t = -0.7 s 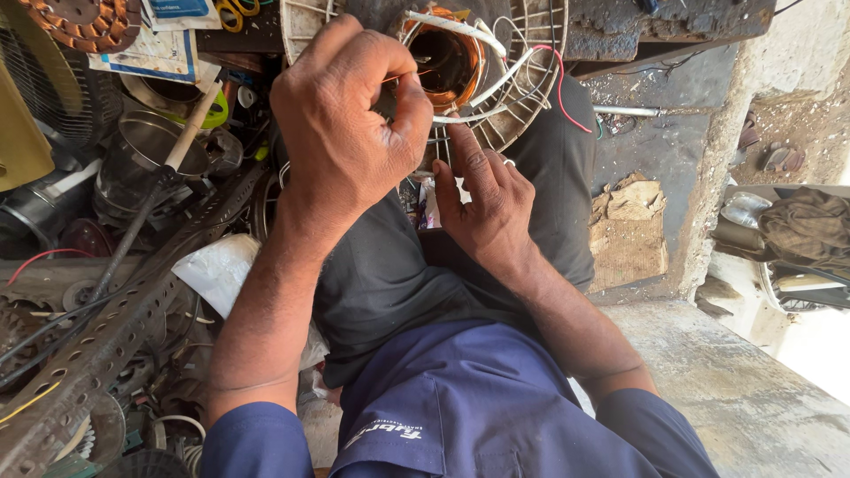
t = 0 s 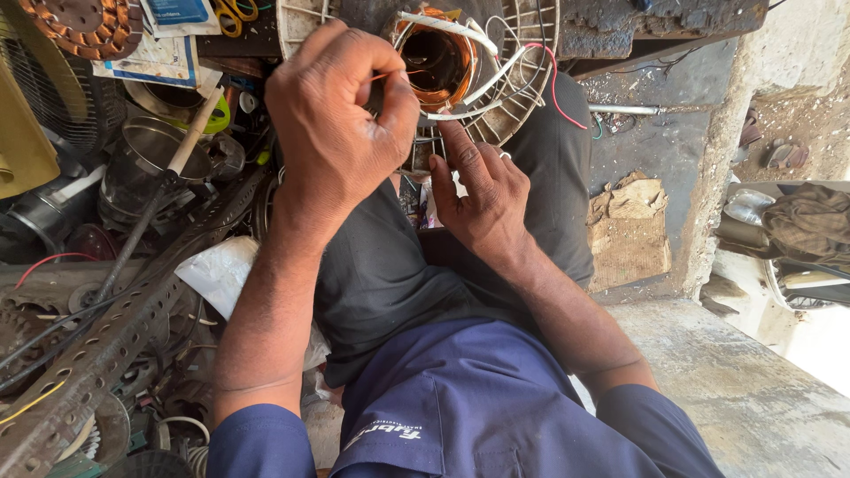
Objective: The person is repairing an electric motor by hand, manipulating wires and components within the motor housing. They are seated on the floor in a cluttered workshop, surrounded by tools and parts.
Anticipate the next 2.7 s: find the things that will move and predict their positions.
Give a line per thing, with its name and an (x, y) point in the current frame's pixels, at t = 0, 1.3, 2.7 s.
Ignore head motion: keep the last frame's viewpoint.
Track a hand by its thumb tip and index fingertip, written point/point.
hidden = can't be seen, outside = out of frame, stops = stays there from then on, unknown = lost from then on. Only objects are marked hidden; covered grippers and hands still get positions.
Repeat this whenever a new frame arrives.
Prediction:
thin copper wire: (385, 76) (411, 105) (418, 105)
left hand: (394, 67)/(390, 74) (407, 118)/(396, 97) (415, 102)/(409, 101)
right hand: (434, 159)/(448, 114) (449, 169)/(460, 149) (437, 172)/(444, 157)

